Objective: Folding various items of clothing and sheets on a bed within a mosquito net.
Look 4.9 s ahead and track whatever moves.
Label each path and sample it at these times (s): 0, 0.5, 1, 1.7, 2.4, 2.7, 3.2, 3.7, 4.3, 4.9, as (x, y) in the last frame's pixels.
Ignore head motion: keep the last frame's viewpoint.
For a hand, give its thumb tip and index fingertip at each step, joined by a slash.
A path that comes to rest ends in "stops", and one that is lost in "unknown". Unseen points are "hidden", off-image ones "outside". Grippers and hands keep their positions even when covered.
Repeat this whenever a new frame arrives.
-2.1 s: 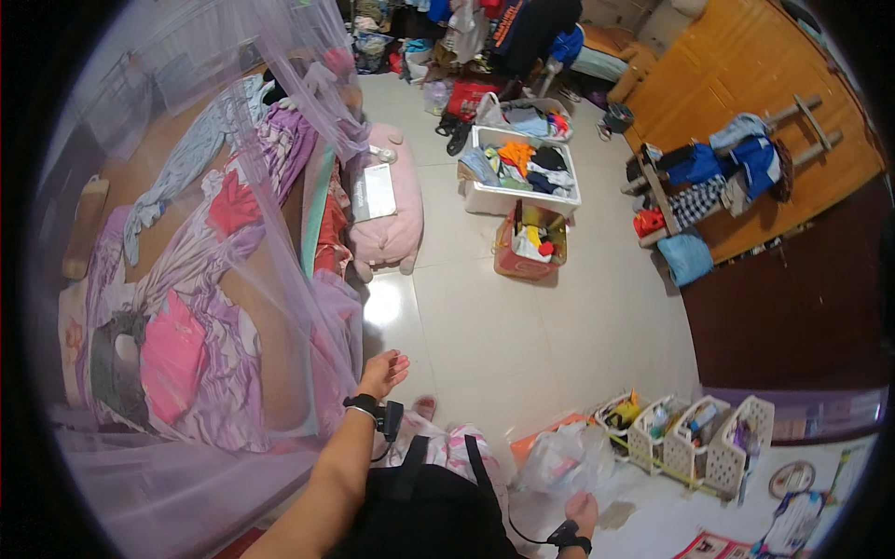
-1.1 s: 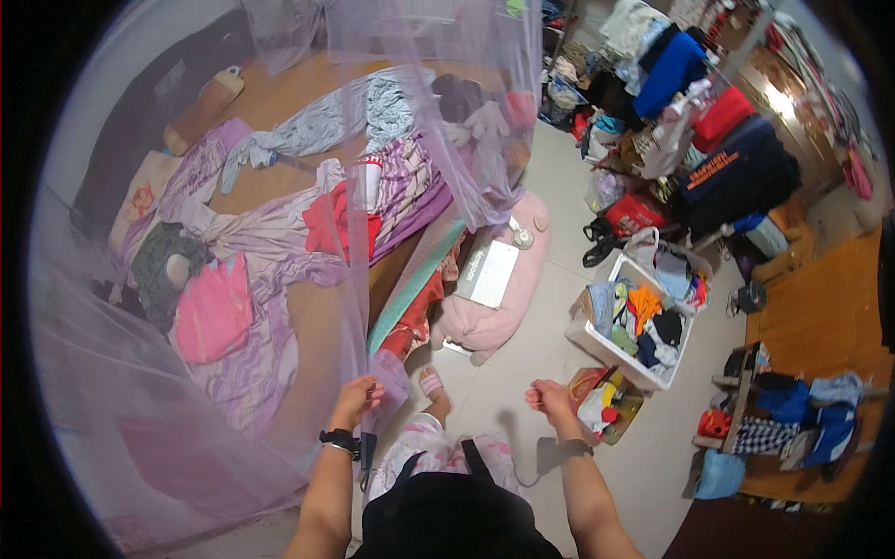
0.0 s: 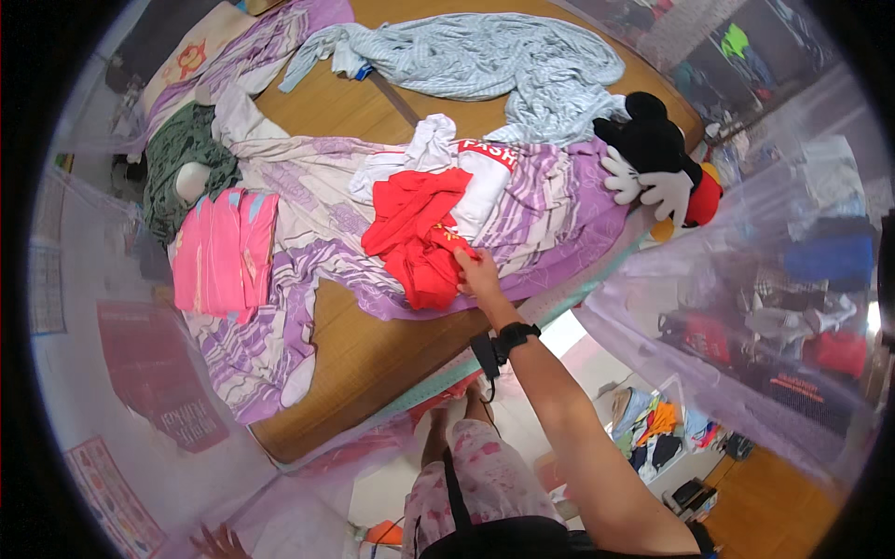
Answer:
red T-shirt: (417, 235) (413, 229) (340, 263) (340, 263) (340, 263) (340, 263) (340, 263) (340, 263) (370, 235) (362, 292)
purple striped bed sheet: (319, 231) (319, 231) (319, 231) (330, 319) (293, 366) (276, 367) (256, 353) (253, 365) (278, 386) (278, 386)
sheer lilac mosquito net: (210, 461) (233, 488) (201, 484) stops
left hand: (208, 545)/(189, 536) outside (310, 422)/(287, 417) (374, 462)/(371, 456) (296, 454)/(298, 459) (291, 478)/(298, 481) (280, 491)/(281, 493) (282, 508)/(281, 503) (330, 436)/(321, 424) (384, 393)/(390, 386)
right hand: (454, 249)/(465, 250) (460, 206)/(468, 221) (424, 328)/(427, 292) (595, 215)/(598, 216) (452, 312)/(445, 297) (488, 315)/(484, 313) (502, 353)/(494, 350) (528, 357)/(527, 354) (486, 249)/(505, 219) (477, 298)/(470, 301)

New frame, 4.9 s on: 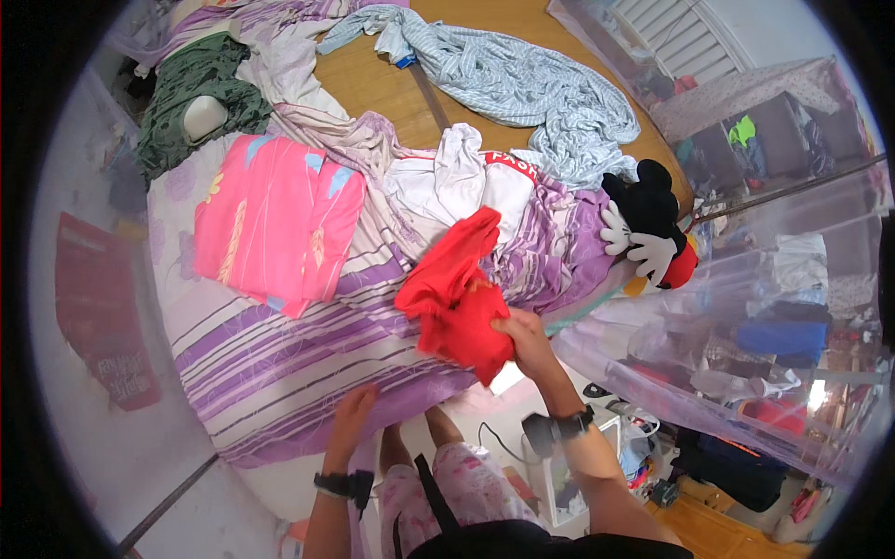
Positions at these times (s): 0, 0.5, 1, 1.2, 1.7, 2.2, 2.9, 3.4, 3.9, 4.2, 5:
red T-shirt: (457, 298) (418, 450) (308, 402) (285, 416) (358, 453) (336, 436) (393, 424) (452, 430) (551, 557) outside (443, 535)
left hand: (371, 393)/(376, 386) (362, 402)/(391, 388) (195, 436)/(189, 382) (111, 472)/(106, 390) (277, 433)/(299, 405) (263, 439)/(267, 404) (324, 466)/(301, 401) (438, 419)/(451, 414) (412, 359)/(448, 350) (406, 362)/(437, 342) (121, 380)/(114, 358)
right hand: (499, 317)/(489, 319) (456, 479)/(466, 483) (462, 408)/(446, 398) (445, 416)/(420, 414) (420, 383)/(400, 347) (387, 420)/(360, 366) (505, 444)/(489, 350) (520, 432)/(505, 410) (638, 512)/(632, 500) (716, 530)/(733, 517) (802, 398)/(766, 355)

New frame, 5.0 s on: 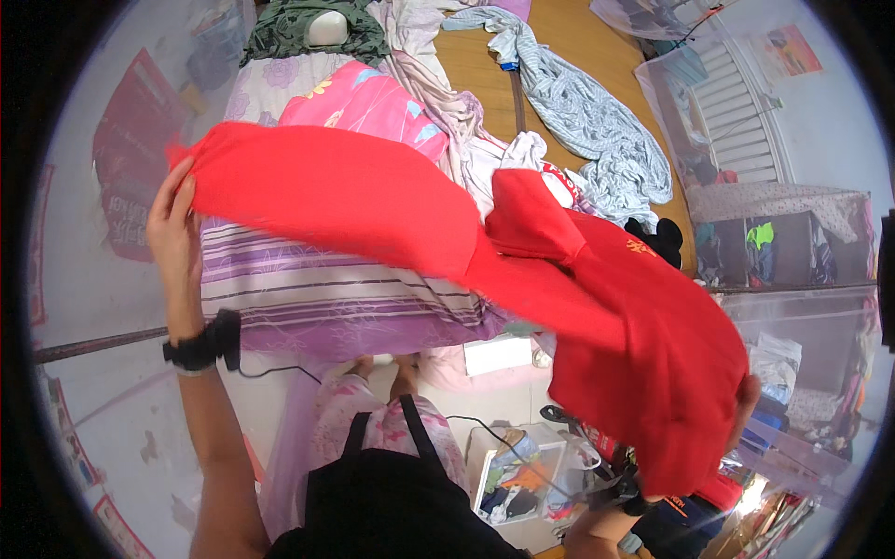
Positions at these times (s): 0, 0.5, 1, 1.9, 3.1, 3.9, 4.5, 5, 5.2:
red T-shirt: (538, 273) (423, 284) (422, 281) (399, 291) (380, 305) (421, 227) (382, 277) (375, 266) (412, 253)
left hand: (190, 175)/(194, 156) (262, 300)/(256, 291) (392, 220)/(399, 202) (329, 251)/(319, 232) (257, 286)/(255, 272) (204, 215)/(211, 202) (229, 293)/(229, 291) (277, 276)/(279, 274) (359, 254)/(362, 252)
right hand: (743, 372)/(716, 338) (475, 375)/(470, 361) (470, 384)/(465, 370) (470, 389)/(463, 378) (449, 393)/(441, 385) (491, 347)/(496, 326) (431, 364)/(424, 365) (451, 311)/(433, 318) (453, 318)/(438, 324)

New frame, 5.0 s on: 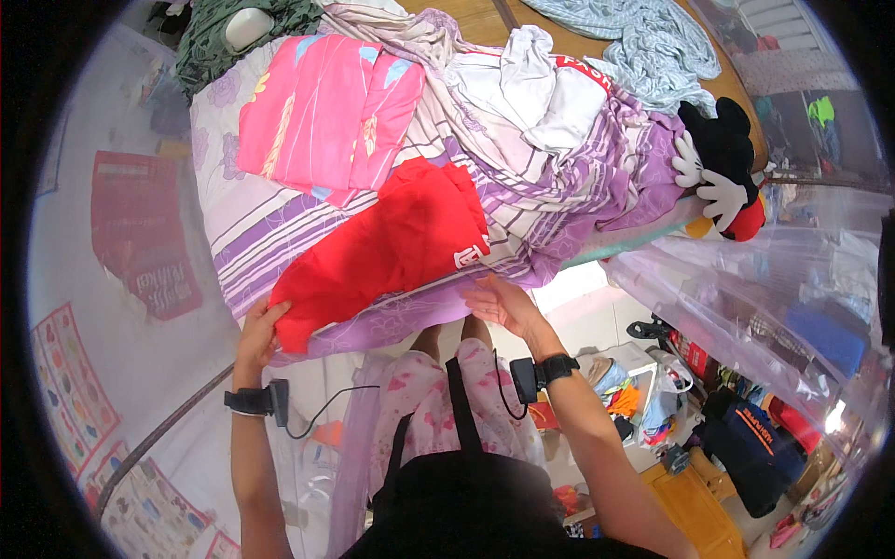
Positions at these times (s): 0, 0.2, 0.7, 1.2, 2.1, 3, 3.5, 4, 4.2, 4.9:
red T-shirt: (389, 245) (415, 226) (420, 230) (436, 221) (406, 250) (394, 262) (381, 275) (390, 303) (387, 304) (365, 321)
white T-shirt with red lettered band: (534, 94) (534, 94) (534, 94) (534, 94) (534, 94) (538, 86) (566, 219) (558, 208) (567, 218) (552, 207)
left hand: (285, 299)/(290, 294) (349, 253)/(356, 246) (361, 277)/(348, 279) (409, 253)/(398, 234) (399, 263)/(389, 245) (387, 271)/(379, 256) (372, 281)/(365, 267) (385, 307)/(378, 290) (371, 317)/(364, 301) (360, 326)/(354, 307)
right hand: (493, 269)/(475, 280) (499, 274)/(484, 284) (501, 243)/(500, 241) (473, 223)/(491, 216) (572, 122)/(581, 132) (557, 110)/(561, 122) (583, 282)/(580, 290) (543, 209)/(552, 209) (563, 238)/(570, 242) (559, 204)/(550, 208)

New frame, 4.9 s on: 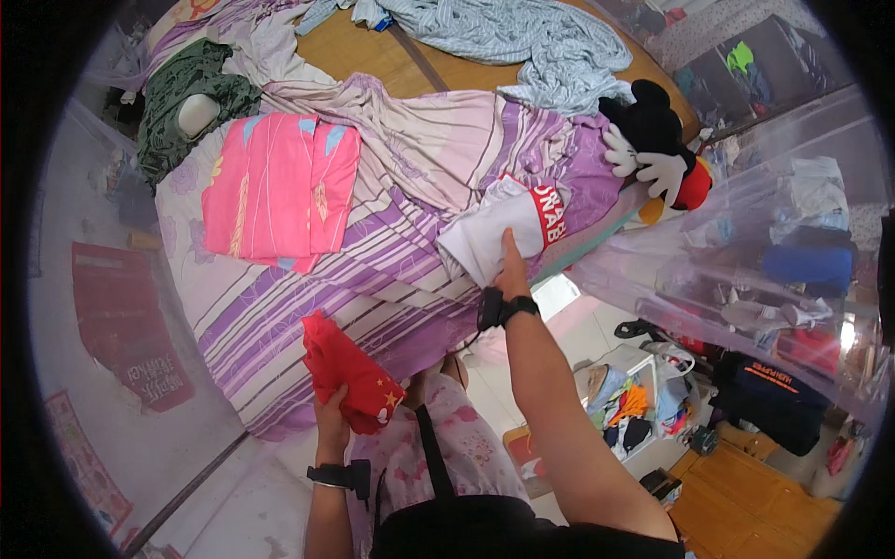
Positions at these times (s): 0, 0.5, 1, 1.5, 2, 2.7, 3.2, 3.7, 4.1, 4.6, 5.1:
red T-shirt: (348, 376) (375, 365) (481, 340) (610, 375) (664, 382) (723, 387) (749, 341) (768, 298) (788, 236) (796, 199) (794, 216)
white T-shirt with red lettered band: (501, 231) (474, 312) (463, 387) (606, 436) (652, 466) (713, 412) (744, 380) (765, 318) (787, 259) (795, 224) (795, 222)
left hand: (344, 381)/(335, 365) (374, 373)/(369, 353) (422, 388)/(434, 383) (564, 407)/(566, 413) (641, 453)/(633, 443) (712, 400)/(705, 397) (738, 362)/(728, 361) (752, 297)/(742, 293) (764, 234)/(757, 235) (778, 199)/(772, 205) (772, 205)/(772, 216)
right hand: (506, 227)/(501, 234) (467, 331)/(480, 316) (448, 430)/(456, 414) (615, 463)/(644, 446) (638, 470)/(664, 462) (698, 428)/(698, 412) (738, 392)/(734, 379) (764, 333)/(763, 316) (796, 267)/(792, 261) (805, 232)/(799, 224) (800, 226)/(796, 227)

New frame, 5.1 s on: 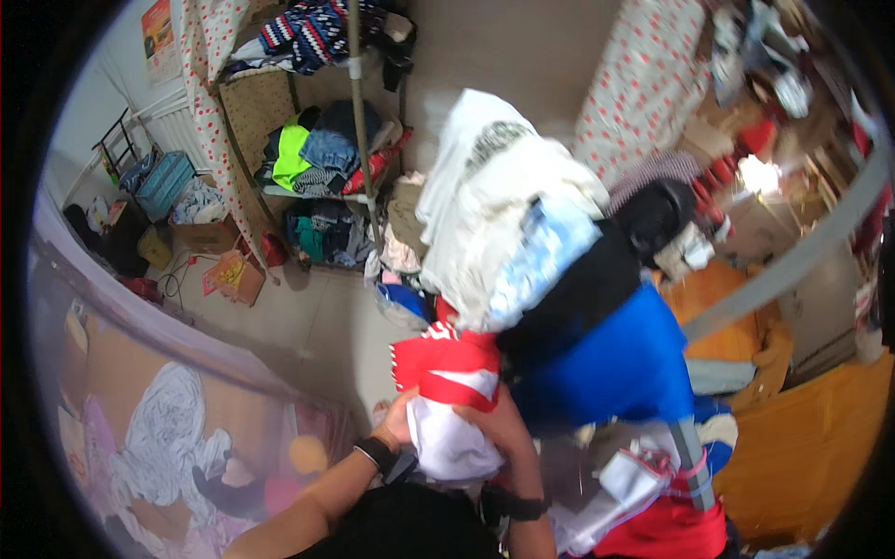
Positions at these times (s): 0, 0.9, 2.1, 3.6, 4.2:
white T-shirt with red lettered band: (447, 402) (296, 263) (359, 152) hidden hidden
sheer lilac mosquito net: (168, 419) (168, 419) (168, 419) (168, 419) (110, 393)
left hand: (416, 383)/(439, 384) (260, 265)/(277, 258) (175, 315)/(175, 310) (118, 295)/(121, 295) (102, 293)/(101, 304)
right hand: (458, 403)/(480, 372) (305, 241)/(311, 239) (367, 140)/(374, 148) (211, 242)/(219, 248) (109, 248)/(111, 256)

